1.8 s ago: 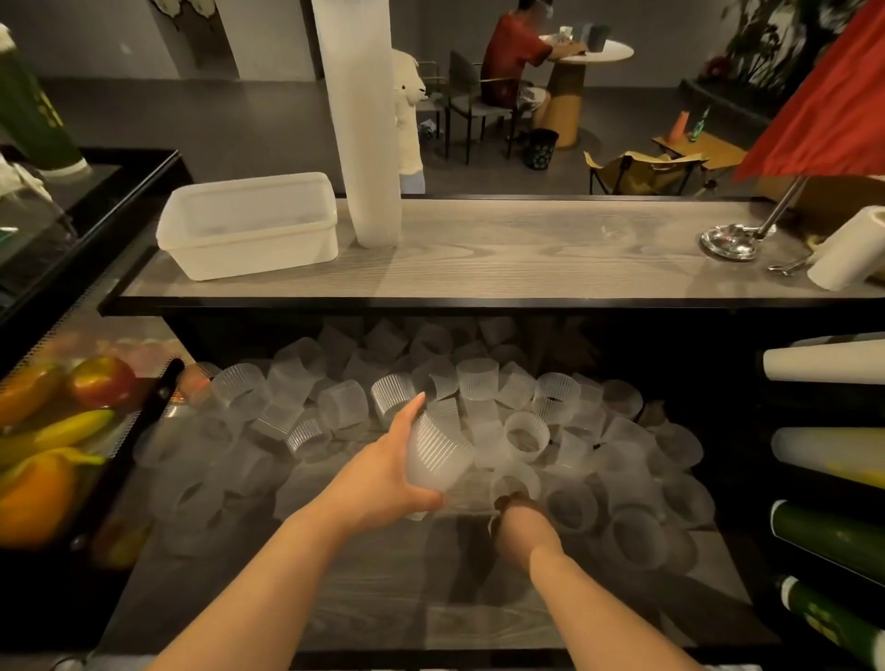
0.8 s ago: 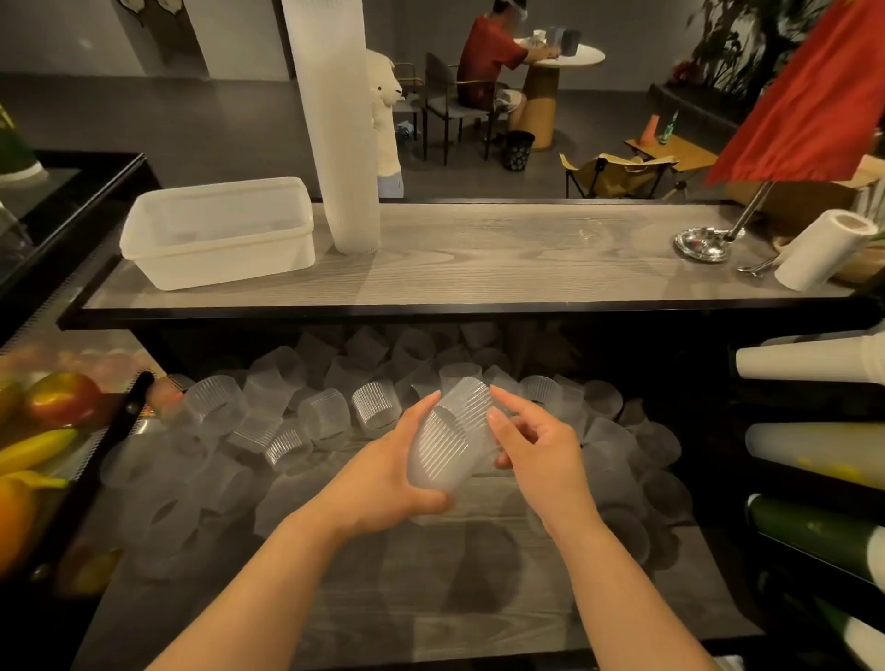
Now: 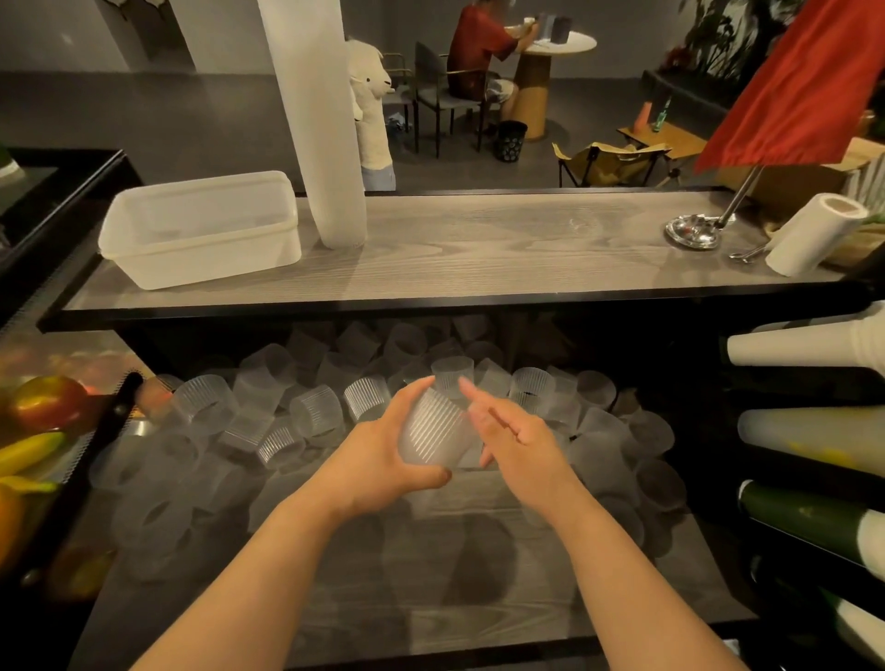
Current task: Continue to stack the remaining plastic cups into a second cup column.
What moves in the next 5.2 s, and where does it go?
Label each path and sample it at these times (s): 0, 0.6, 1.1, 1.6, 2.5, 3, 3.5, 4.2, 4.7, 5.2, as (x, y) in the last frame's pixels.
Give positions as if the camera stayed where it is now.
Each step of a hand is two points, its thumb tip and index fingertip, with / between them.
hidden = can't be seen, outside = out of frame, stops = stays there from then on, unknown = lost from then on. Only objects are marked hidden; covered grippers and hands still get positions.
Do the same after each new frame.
stack of ribbed translucent plastic cups: (431, 436) (427, 459) (436, 461) (427, 460) (371, 445) (349, 464) (365, 462) (367, 460) (349, 456) (331, 464)
ribbed translucent plastic cup: hidden (548, 500) (503, 396) (461, 407) hidden hidden hidden hidden hidden hidden
ribbed translucent plastic cup: (457, 420) (457, 420) (457, 420) (457, 420) (457, 420) (451, 418) (421, 401) (375, 421) hidden hidden
left hand: (448, 474)/(436, 372) (453, 502)/(428, 388) (451, 504)/(432, 389) (446, 500)/(430, 391) (389, 477)/(361, 382) (366, 498)/(337, 403) (375, 501)/(363, 401) (383, 495)/(366, 401) (366, 488)/(337, 404) (347, 499)/(314, 413)
right hand: (475, 402)/(463, 372) (554, 521)/(549, 524) (542, 390)/(519, 403) (486, 406)/(467, 409) (465, 453)/(471, 429) (462, 431)/(473, 425) (459, 395)/(460, 377) (402, 423)/(397, 399) (449, 439)/(456, 425) (436, 435)/(429, 444)

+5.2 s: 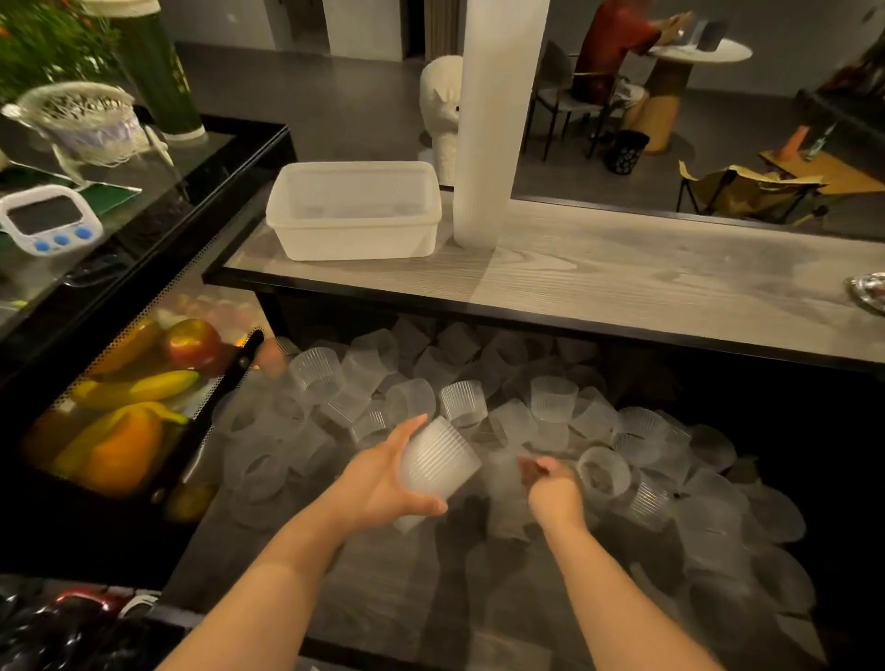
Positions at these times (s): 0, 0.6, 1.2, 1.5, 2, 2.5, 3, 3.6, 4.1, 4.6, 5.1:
stack of ribbed translucent plastic cups: (434, 466) (435, 451) (367, 399) (312, 393) (286, 423) (331, 411) (345, 401) (340, 407) (347, 405) (405, 415) (432, 416)
ribbed translucent plastic cup: (503, 473) (463, 407) hidden hidden hidden hidden hidden hidden hidden hidden hidden
ribbed translucent plastic cup: (409, 401) (409, 401) (409, 401) (409, 401) (401, 402) (389, 357) (369, 364) hidden hidden hidden hidden
ribbed translucent plastic cup: (463, 403) (463, 403) (463, 403) (463, 403) (463, 403) (463, 403) (463, 403) (463, 403) (459, 397) (463, 368) (459, 384)
left hand: (447, 507)/(423, 410) (441, 494)/(422, 392) (379, 428)/(340, 353) (326, 419)/(280, 355) (299, 451)/(259, 383) (343, 447)/(319, 364) (357, 438)/(335, 351) (347, 441)/(322, 370) (355, 438)/(328, 371) (405, 450)/(394, 366) (437, 450)/(421, 369)
right hand: (532, 458)/(524, 466) (490, 398)/(487, 388) (430, 392)/(429, 379) (381, 453)/(388, 419) (406, 406)/(420, 379) (410, 336)/(408, 317) (389, 367)/(382, 340) (465, 392)/(490, 375) (453, 386)/(466, 395) (486, 364)/(470, 374) (479, 379)/(458, 367)

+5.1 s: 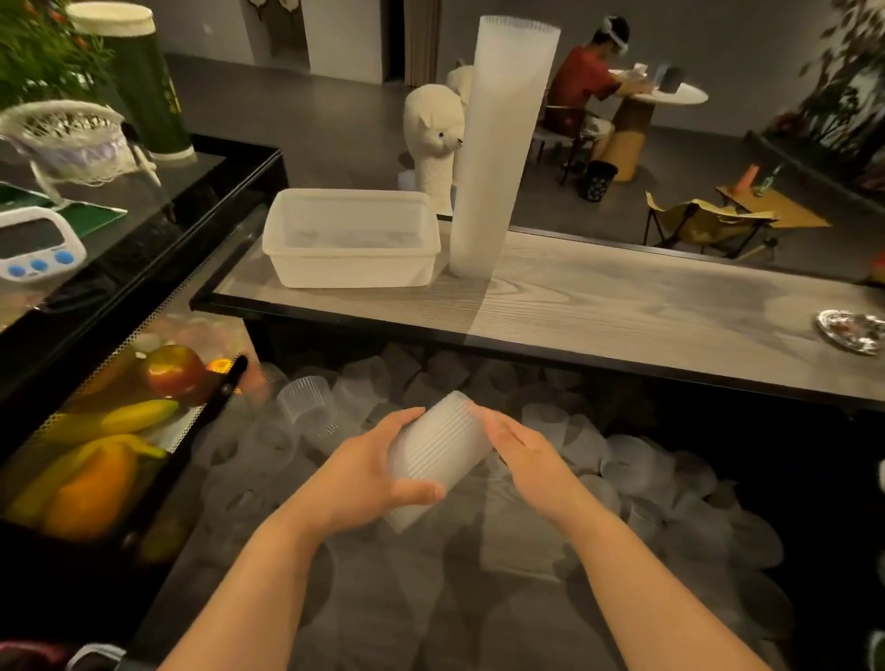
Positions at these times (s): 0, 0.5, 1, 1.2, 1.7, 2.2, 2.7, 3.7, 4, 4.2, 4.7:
stack of ribbed translucent plastic cups: (434, 452) (411, 446) (409, 467) (435, 470) (481, 477) (480, 473) (479, 471) (525, 472) (539, 471) (541, 478) (529, 465)
ribbed translucent plastic cup: hidden (503, 451) (496, 451) (505, 431) (534, 440) (528, 435) hidden hidden hidden hidden hidden
ribbed translucent plastic cup: (543, 423) (543, 423) (543, 423) (543, 423) (543, 423) (543, 423) (550, 424) (567, 427) (564, 439) hidden hidden
ribbed translucent plastic cup: hidden hidden hidden hidden hidden hidden hidden hidden (659, 473) (659, 473) (617, 468)
left hand: (441, 488)/(422, 402) (420, 481)/(389, 405) (418, 503)/(389, 424) (441, 512)/(416, 427) (483, 524)/(470, 423) (485, 519)/(468, 421) (488, 513)/(462, 429) (530, 514)/(508, 422) (540, 508)/(527, 423) (542, 513)/(524, 431) (537, 500)/(509, 426)
right hand: (483, 415)/(462, 402) (511, 439)/(523, 421) (505, 440)/(508, 428) (535, 428)/(531, 413) (558, 445)/(554, 417) (548, 448)/(548, 417) (540, 418)/(530, 399) (595, 429)/(574, 441) (595, 447)/(577, 426) (611, 456)/(575, 439) (635, 475)/(625, 457)

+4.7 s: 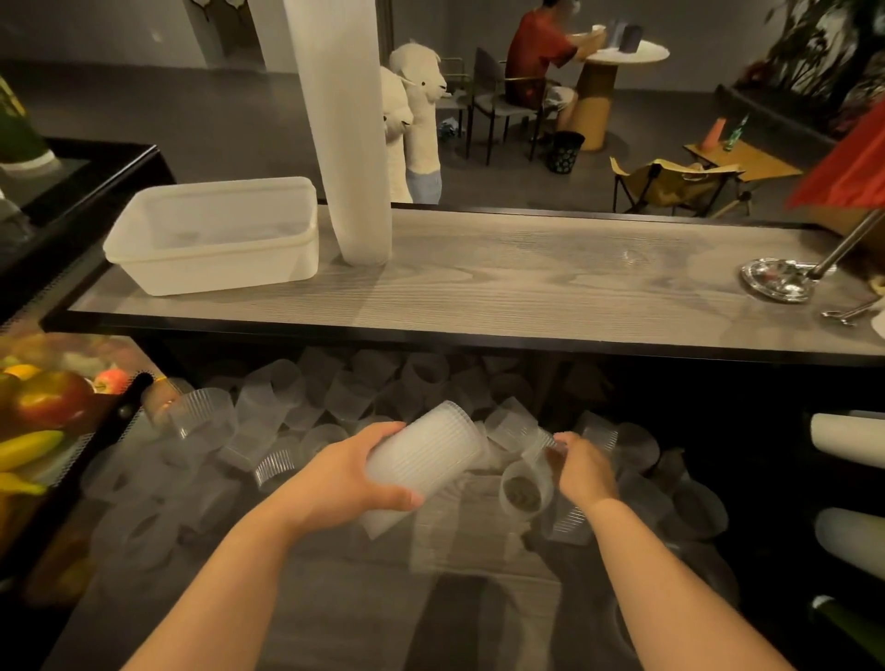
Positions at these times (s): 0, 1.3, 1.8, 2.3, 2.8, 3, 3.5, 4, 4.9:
stack of ribbed translucent plastic cups: (420, 462) (427, 456) (414, 459) (404, 466) (448, 468) (452, 461) (423, 459) (408, 463) (428, 476)
ribbed translucent plastic cup: (543, 451) (467, 417) hidden hidden hidden hidden hidden hidden hidden
ribbed translucent plastic cup: (526, 488) (526, 488) (526, 488) (526, 488) (526, 488) (526, 488) (526, 488) (519, 489) (513, 439)
left hand: (420, 501)/(407, 421) (419, 501)/(421, 413) (408, 506)/(396, 420) (398, 515)/(387, 425) (437, 518)/(434, 425) (445, 508)/(439, 418) (419, 498)/(406, 415) (402, 501)/(388, 423) (418, 528)/(414, 437)
right hand: (564, 456)/(557, 437) (492, 426)/(470, 403) (502, 435)/(503, 406) (517, 414)/(529, 432) (540, 421)/(519, 430) (522, 430)/(507, 411) (511, 449)/(513, 439) (527, 503)/(517, 501) (553, 423)/(524, 426)

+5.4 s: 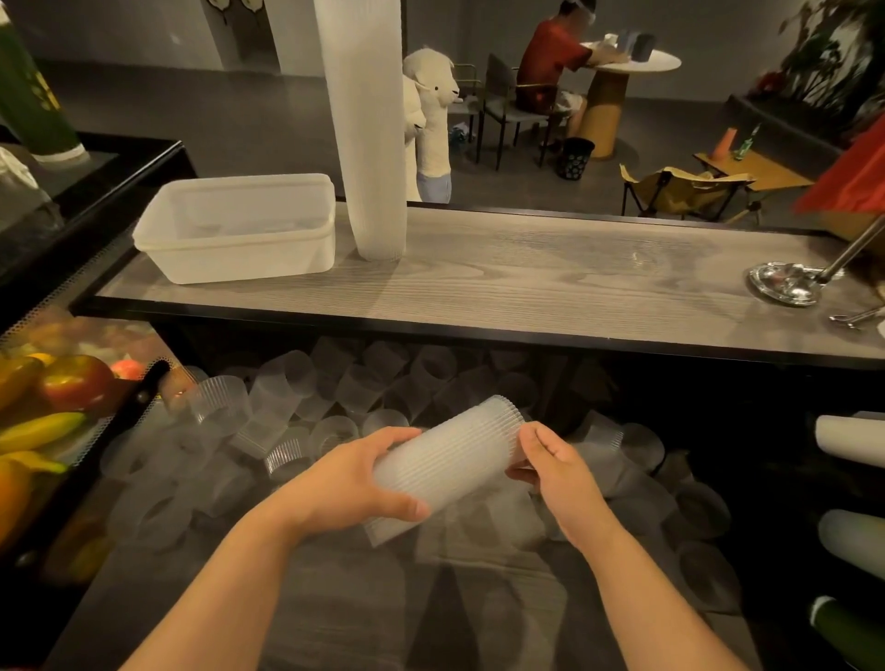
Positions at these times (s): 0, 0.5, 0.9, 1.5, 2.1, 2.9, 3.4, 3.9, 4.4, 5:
stack of ribbed translucent plastic cups: (438, 468) (436, 458) (434, 462) (423, 472) (419, 481) (335, 496) (187, 465) (143, 470) (161, 485) (140, 498)
ribbed translucent plastic cup: hidden hidden hidden (524, 512) (513, 409) (375, 428) hidden hidden hidden hidden
ribbed translucent plastic cup: hidden hidden hidden hidden hidden hidden hidden (286, 368) (192, 368) (149, 419)
left hand: (426, 513)/(425, 429) (426, 499)/(415, 423) (421, 501)/(414, 426) (406, 512)/(404, 434) (396, 532)/(408, 442) (339, 545)/(350, 441) (201, 488)/(195, 424) (163, 469)/(146, 428) (183, 517)/(159, 434) (160, 515)/(128, 446)
right hand: (522, 431)/(502, 431) (508, 542)/(523, 513) (523, 550)/(527, 524) (517, 539)/(516, 535) (546, 412)/(534, 432) (386, 426)/(379, 391) (284, 390)/(275, 390) (274, 393)/(276, 385) (205, 361)/(211, 319) (144, 395)/(136, 380)

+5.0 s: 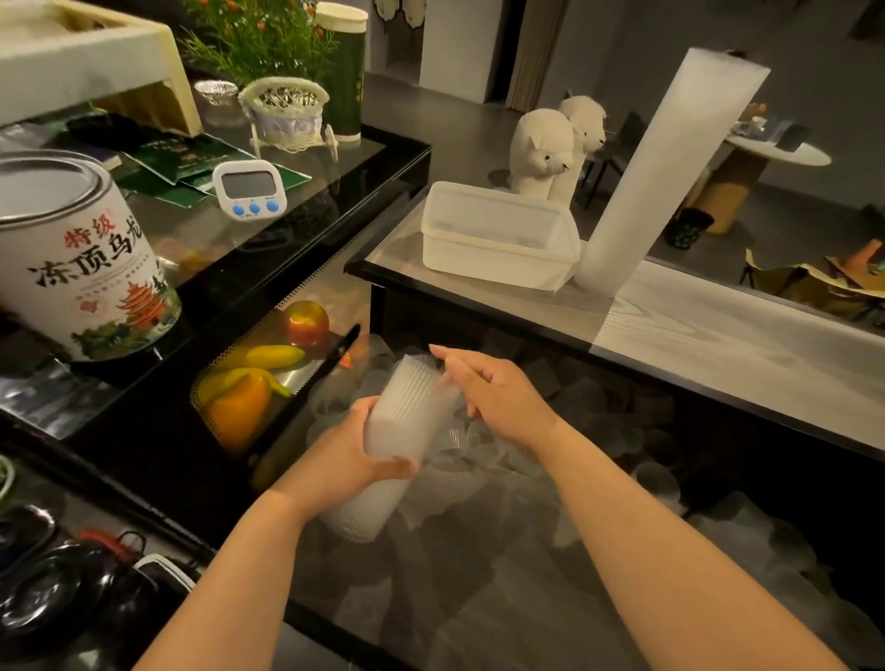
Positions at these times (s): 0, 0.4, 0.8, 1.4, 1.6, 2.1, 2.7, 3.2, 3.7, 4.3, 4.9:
stack of ribbed translucent plastic cups: (396, 443) (342, 439) (343, 437) (372, 425) (360, 428) (324, 425) (309, 428) (343, 416) (338, 411) (344, 409) (369, 400)
ribbed translucent plastic cup: (410, 372) (408, 370) (411, 333) (397, 353) hidden hidden hidden hidden hidden hidden hidden
ribbed translucent plastic cup: hidden hidden hidden hidden hidden hidden (393, 377) (401, 348) hidden hidden hidden
ribbed translucent plastic cup: hidden hidden hidden hidden hidden hidden hidden hidden (432, 386) (428, 354) (417, 322)
left hand: (418, 463)/(384, 396) (370, 453)/(327, 396) (369, 459)/(332, 395) (400, 445)/(360, 381) (389, 442)/(345, 382) (356, 438)/(298, 389) (338, 446)/(280, 386) (355, 457)/(331, 378) (358, 440)/(324, 366) (358, 439)/(334, 366) (376, 438)/(357, 364)
right hand: (449, 362)/(430, 346) (407, 380)/(403, 342) (422, 315)/(421, 322) (415, 343)/(399, 326) (402, 335)/(382, 333) (380, 407)/(384, 366) (411, 364)/(399, 352) (413, 351)/(393, 344) (434, 368)/(432, 357) (433, 339)/(442, 364) (429, 303)/(419, 317)

